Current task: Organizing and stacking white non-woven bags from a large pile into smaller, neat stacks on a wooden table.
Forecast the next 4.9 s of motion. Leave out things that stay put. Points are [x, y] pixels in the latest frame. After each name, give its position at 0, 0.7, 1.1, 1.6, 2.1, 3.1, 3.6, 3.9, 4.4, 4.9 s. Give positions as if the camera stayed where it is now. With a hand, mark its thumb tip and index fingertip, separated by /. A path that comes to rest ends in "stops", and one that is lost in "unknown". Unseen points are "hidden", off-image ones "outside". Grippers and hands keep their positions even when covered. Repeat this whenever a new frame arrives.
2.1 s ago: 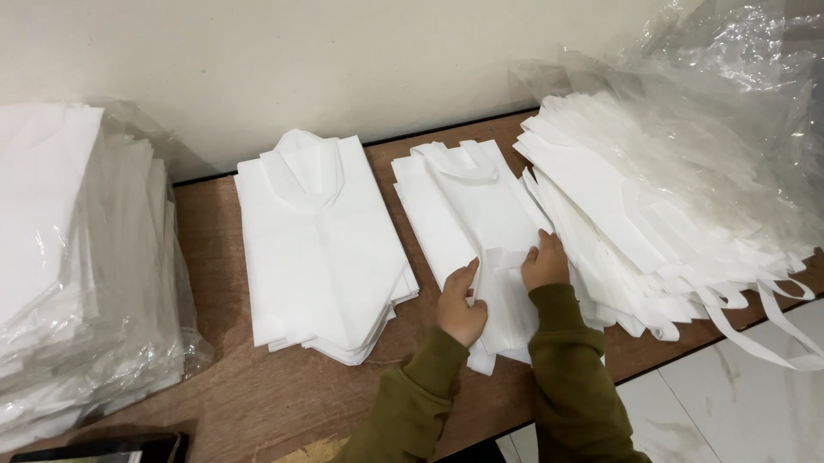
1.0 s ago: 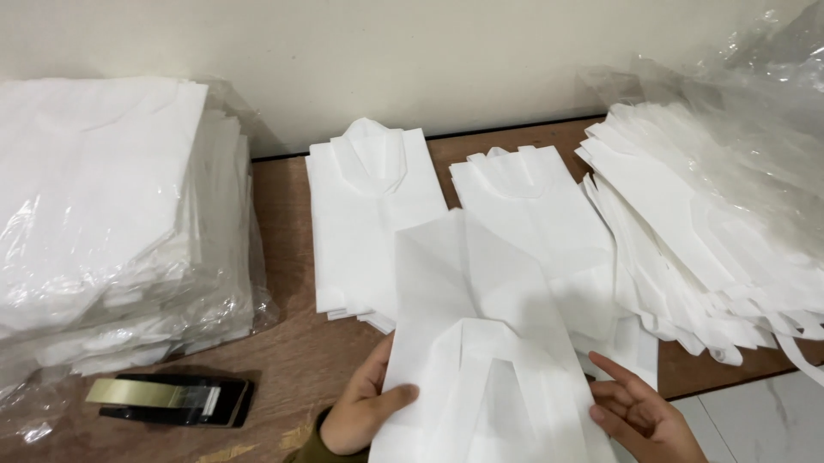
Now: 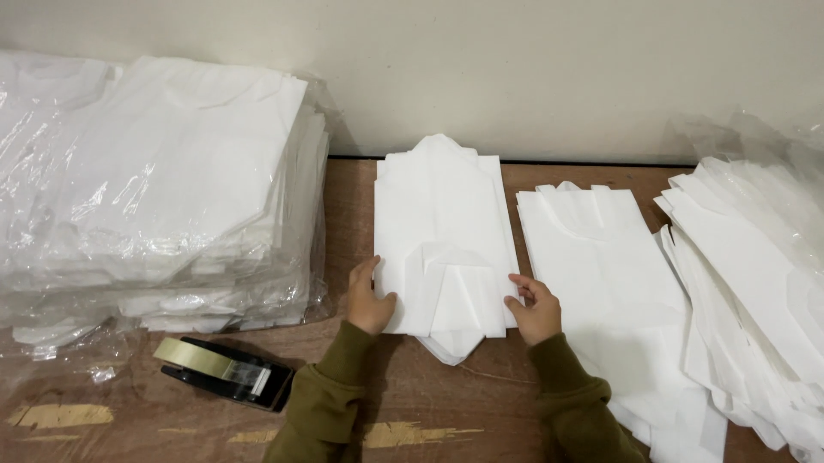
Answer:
bunch of white non-woven bags: [599, 277] [599, 277] [599, 277] [599, 277] [599, 277] [611, 267] [625, 266] [621, 262] [641, 242] [662, 193]
left hand: [392, 293]/[376, 259] [395, 287]/[383, 265] [394, 287]/[375, 264] [396, 288]/[375, 267] [401, 291]/[395, 280] [616, 329]/[564, 297] [592, 315]/[561, 285] [582, 313]/[567, 278] [585, 293]/[595, 264] [582, 280]/[587, 257]
right hand: [507, 300]/[509, 280] [502, 291]/[503, 268] [496, 286]/[498, 270] [493, 293]/[503, 271] [494, 295]/[492, 284] [668, 288]/[683, 285] [673, 296]/[702, 295] [693, 293]/[696, 290] [692, 282]/[698, 281] [735, 274]/[750, 261]

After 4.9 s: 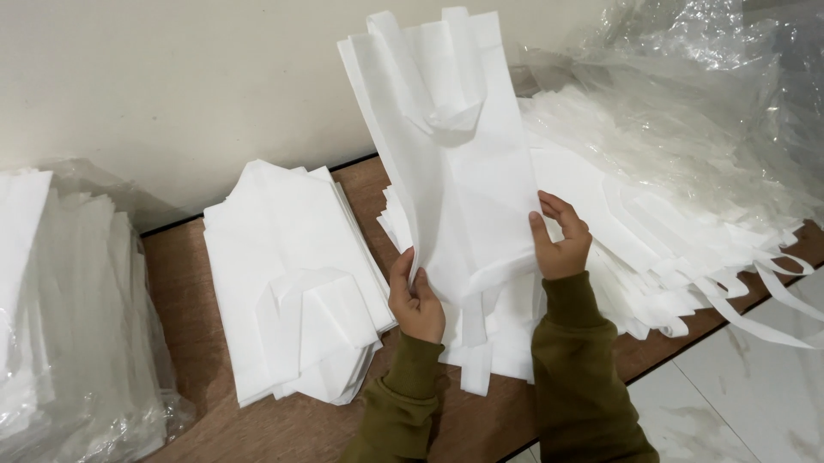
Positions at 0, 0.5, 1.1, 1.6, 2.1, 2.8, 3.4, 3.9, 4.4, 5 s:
bunch of white non-woven bags: [453, 161] [409, 108] [276, 278] [276, 288] [285, 283] stops
bunch of white non-woven bags: hidden [437, 282] [437, 282] [437, 282] [437, 282] [437, 282] [440, 265] [448, 257] stops
left hand: [415, 273]/[410, 249] [350, 247]/[320, 222] [225, 346]/[209, 318] [231, 356]/[204, 344] [249, 356]/[217, 341] [261, 353]/[245, 346] [437, 307]/[427, 296] [441, 326]/[410, 290] [441, 332]/[424, 295] [439, 291]/[421, 285]
right hand: [536, 213]/[542, 197] [509, 189]/[524, 165] [354, 278]/[354, 265] [350, 305]/[345, 283] [347, 309]/[370, 270] [360, 295]/[360, 283] [508, 244]/[509, 236] [518, 254]/[530, 245] [522, 254]/[533, 240] [540, 262]/[524, 230]

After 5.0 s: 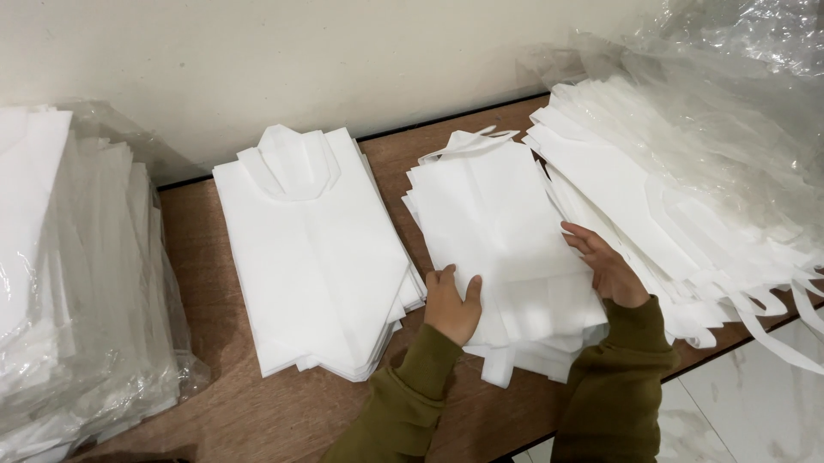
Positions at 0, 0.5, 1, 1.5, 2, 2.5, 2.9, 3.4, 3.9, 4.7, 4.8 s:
bunch of white non-woven bags: [502, 244] [528, 268] [566, 287] [294, 166] [293, 241] [293, 241] [291, 243] [294, 242] [292, 242] [302, 244] [302, 244]
left hand: [476, 277]/[453, 269] [486, 279]/[459, 271] [475, 341]/[464, 266] [246, 318]/[229, 275] [248, 326]/[235, 305] [226, 322]/[204, 310] [242, 318]/[220, 309] [269, 329]/[239, 307] [268, 331]/[239, 311] [489, 308]/[462, 288] [499, 293]/[467, 276]
right hand: [583, 257]/[566, 223] [600, 274]/[583, 243] [676, 341]/[678, 290] [414, 260]/[422, 209] [394, 274]/[385, 266] [403, 267]/[399, 248] [380, 291]/[390, 243] [389, 282]/[379, 266] [381, 285]/[377, 269] [540, 239]/[540, 228] [543, 241]/[545, 230]

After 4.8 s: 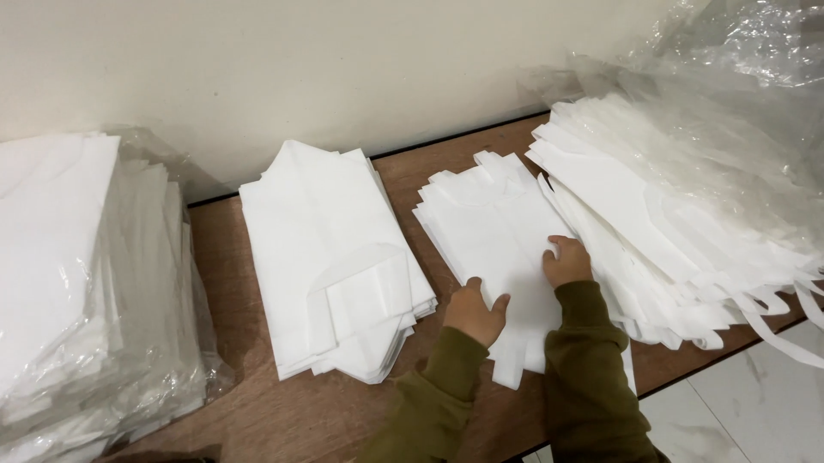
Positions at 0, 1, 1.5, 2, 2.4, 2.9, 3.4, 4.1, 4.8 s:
bunch of white non-woven bags: [500, 251] [506, 252] [506, 250] [507, 251] [513, 247] [502, 224] [357, 209] [326, 260] [332, 255]
left hand: [509, 297]/[478, 283] [475, 304]/[453, 263] [472, 300]/[452, 262] [486, 301]/[459, 259] [472, 297]/[465, 251] [450, 279]/[439, 236] [297, 308]/[279, 278] [275, 325]/[253, 312] [277, 336]/[264, 311]
right hand: [550, 251]/[551, 240] [555, 257]/[582, 252] [553, 256]/[580, 254] [552, 250]/[575, 248] [559, 257]/[576, 251] [561, 243]/[569, 217] [434, 260]/[439, 232] [397, 286]/[403, 258] [395, 287]/[397, 265]

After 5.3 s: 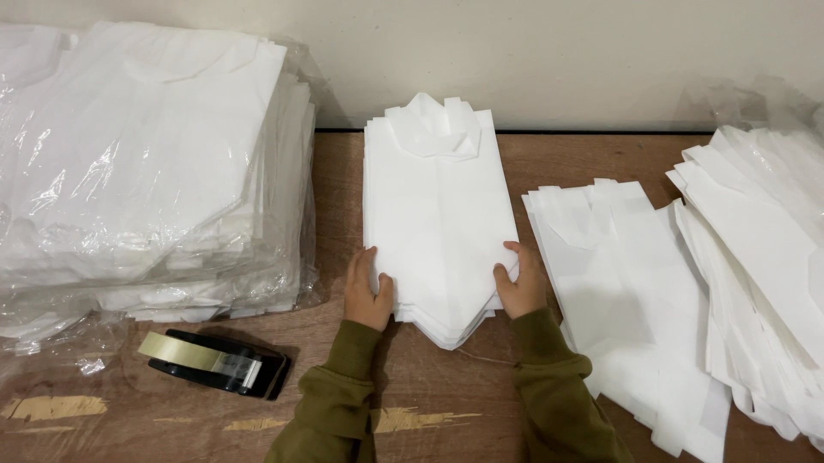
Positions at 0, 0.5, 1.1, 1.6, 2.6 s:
bunch of white non-woven bags: [612, 279] [612, 279] [612, 279] [645, 276] [631, 275]
left hand: [381, 274]/[373, 248] [381, 273]/[374, 247] [572, 347]/[574, 329] [600, 334]/[581, 295] [584, 323]/[568, 281]
right hand: [499, 267]/[506, 245] [499, 266]/[507, 244] [655, 281]/[670, 269] [674, 287]/[745, 295] [698, 300]/[706, 291]

